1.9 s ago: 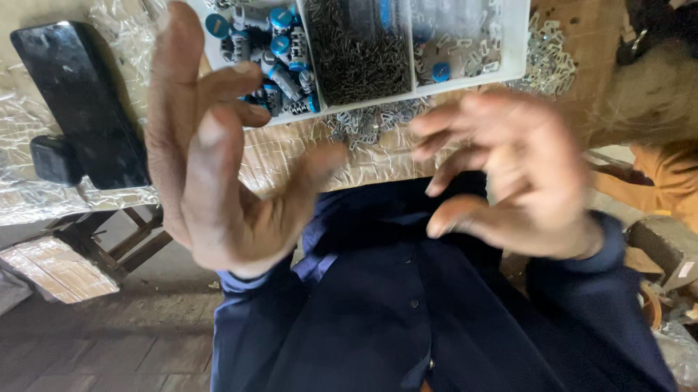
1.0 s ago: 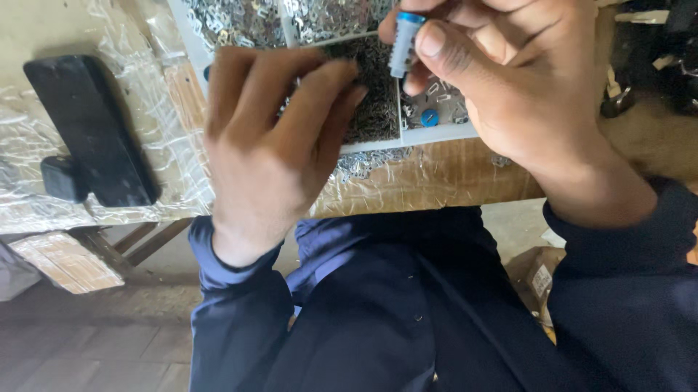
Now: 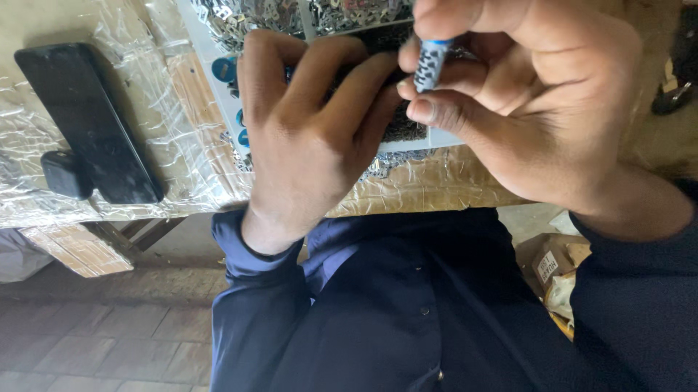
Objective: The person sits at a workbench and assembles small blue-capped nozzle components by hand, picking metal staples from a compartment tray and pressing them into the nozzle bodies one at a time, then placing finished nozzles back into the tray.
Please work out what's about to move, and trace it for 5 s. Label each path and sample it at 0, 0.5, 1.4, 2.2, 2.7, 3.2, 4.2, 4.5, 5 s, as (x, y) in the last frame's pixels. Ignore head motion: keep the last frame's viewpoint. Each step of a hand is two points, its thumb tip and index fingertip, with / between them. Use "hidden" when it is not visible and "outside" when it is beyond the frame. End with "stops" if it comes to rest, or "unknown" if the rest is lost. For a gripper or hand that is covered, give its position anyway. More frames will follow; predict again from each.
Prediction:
blue-capped slotted cylinder: (431, 63) (412, 95) (413, 79) (404, 113) (429, 57) (411, 93) (403, 102) (400, 113) (417, 89)
left hand: (381, 88)/(374, 70) (397, 104)/(380, 83) (386, 92)/(368, 79) (391, 113)/(347, 109) (400, 86)/(384, 73) (385, 109)/(348, 88) (381, 116)/(343, 118) (386, 123)/(349, 122) (398, 108)/(377, 96)
right hand: (416, 88)/(420, 23) (421, 103)/(423, 61) (424, 93)/(427, 43) (411, 106)/(406, 93) (427, 93)/(443, 37) (416, 104)/(425, 62) (423, 104)/(421, 77) (405, 109)/(399, 91) (416, 118)/(414, 70)

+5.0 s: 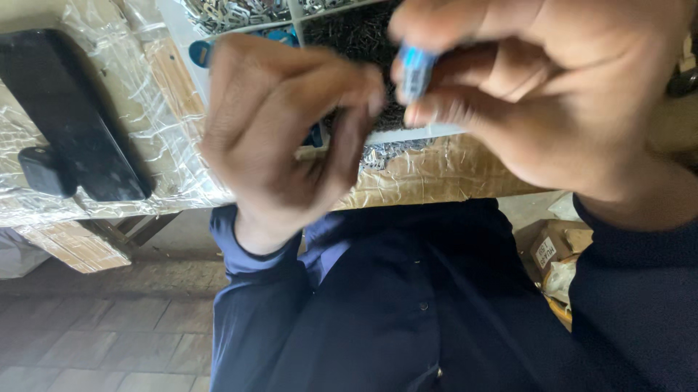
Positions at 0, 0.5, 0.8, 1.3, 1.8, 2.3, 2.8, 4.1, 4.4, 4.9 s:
blue-capped slotted cylinder: (414, 71) (412, 64) (410, 80) (411, 64) (424, 39) (409, 76) (405, 94) (419, 52) (413, 73) (401, 86)
left hand: (394, 93)/(370, 79) (384, 85)/(367, 72) (381, 97)/(361, 86) (368, 66)/(359, 59) (398, 72)/(378, 58) (395, 98)/(372, 76) (398, 107)/(375, 87) (389, 84)/(370, 75) (393, 90)/(374, 80) (401, 109)/(375, 93)
right hand: (413, 103)/(410, 49) (421, 85)/(424, 26) (415, 94)/(421, 41) (416, 85)/(427, 29) (419, 70)/(429, 40) (418, 95)/(425, 42) (416, 100)/(424, 63) (426, 93)/(434, 34) (422, 94)/(424, 47) (421, 95)/(413, 58)

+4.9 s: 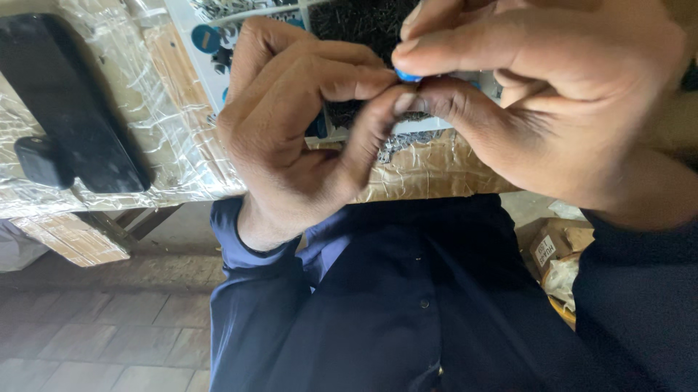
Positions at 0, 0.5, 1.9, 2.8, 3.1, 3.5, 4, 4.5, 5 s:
blue-capped slotted cylinder: (409, 75) (423, 84) (463, 237) (638, 143) (536, 230) (391, 248) (390, 240) (424, 230) (424, 233)
left hand: (408, 98)/(382, 81) (413, 113)/(381, 87) (555, 81)/(580, 77) (453, 189)/(478, 193) (330, 198)/(336, 201) (287, 172)/(250, 153) (308, 188)/(261, 154) (329, 204)/(327, 207) (425, 233)/(417, 231)
right hand: (429, 85)/(423, 44) (427, 87)/(447, 47) (454, 248)/(470, 234) (597, 157)/(674, 132) (515, 244)/(559, 209) (393, 264)/(392, 237) (390, 259)/(392, 234) (417, 247)/(427, 214) (423, 252)/(427, 220)

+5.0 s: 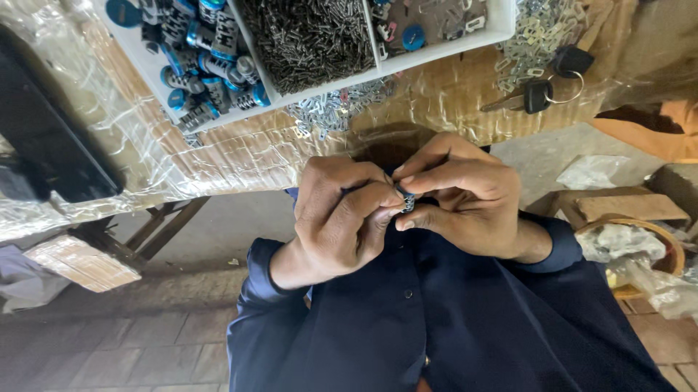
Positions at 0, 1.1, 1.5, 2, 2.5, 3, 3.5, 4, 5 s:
blue-capped slotted cylinder: (405, 199) (497, 205) (450, 195) (448, 208) (453, 193) (385, 230) (422, 202) (407, 199) (521, 189)
left hand: (403, 197)/(391, 194) (444, 151)/(454, 111) (435, 201)/(437, 198) (449, 211)/(452, 177) (423, 201)/(420, 191) (382, 236)/(372, 206) (344, 175)/(325, 147) (311, 176)/(310, 174) (488, 116)/(482, 66)
right hand: (407, 220)/(405, 185) (486, 223)/(504, 188) (450, 217)/(459, 178) (451, 230)/(455, 193) (452, 213)/(458, 171) (395, 240)/(381, 209) (420, 221)/(418, 181) (406, 218)/(405, 179) (507, 205)/(530, 174)

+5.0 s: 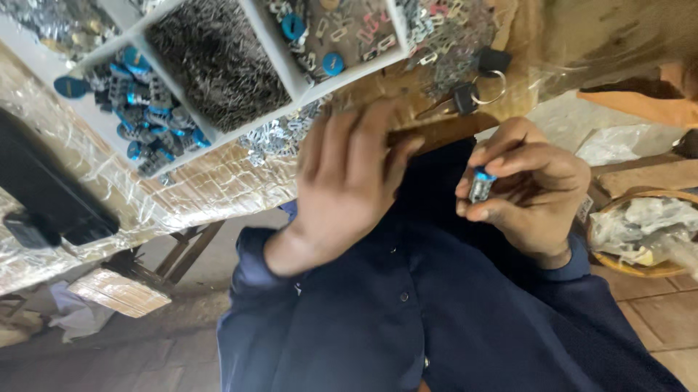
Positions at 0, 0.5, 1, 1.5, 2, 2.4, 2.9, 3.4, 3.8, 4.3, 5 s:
blue-capped slotted cylinder: (481, 186) (441, 191) (396, 197) (460, 189) (402, 193) (381, 207) (375, 201) (536, 153) (432, 176) (365, 227) (370, 244)
black-headed keys on a ring: (476, 85) (476, 85) (476, 85) (476, 85) (476, 85) (476, 85) (476, 85) (476, 85) (311, 189) (346, 261) (344, 273)
left hand: (424, 123)/(403, 79) (375, 178)/(374, 175) (397, 217)/(388, 209) (417, 144)/(396, 95) (320, 209)/(315, 209) (278, 201)/(275, 207) (371, 229)/(360, 219) (438, 145)/(451, 107) (329, 204)/(311, 171) (338, 240)/(332, 244) (335, 254)/(336, 259)
right hand: (470, 203)/(488, 170) (437, 215)/(443, 173) (403, 219)/(395, 183) (456, 212)/(464, 173) (406, 217)/(402, 176) (385, 229)/(376, 188) (379, 232)/(373, 191) (534, 173)/(539, 138) (445, 178)/(437, 159) (375, 215)/(377, 206) (386, 232)/(375, 217)

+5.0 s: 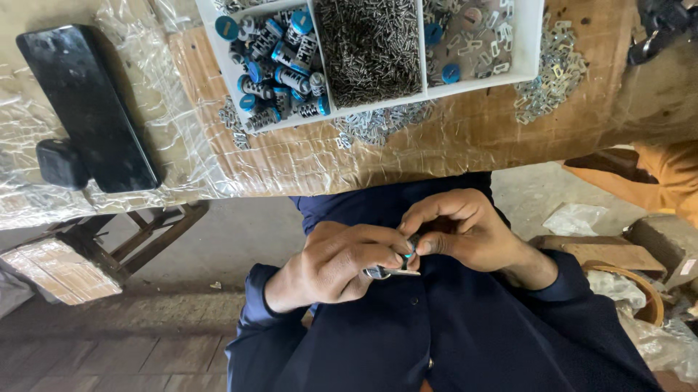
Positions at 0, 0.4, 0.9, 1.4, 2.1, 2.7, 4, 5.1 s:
blue-capped slotted cylinder: hidden hidden hidden (308, 63) (301, 86) (409, 14) (419, 27) (421, 20)
left hand: (376, 253)/(388, 254) (387, 262)/(392, 259) (307, 189)/(300, 188) (305, 83)/(289, 64) (305, 79)/(295, 49) (370, 50)/(370, 29) (398, 43)/(379, 22) (374, 32)/(375, 10)
right hand: (419, 244)/(411, 228) (422, 244)/(416, 232) (434, 252)/(424, 184) unknown

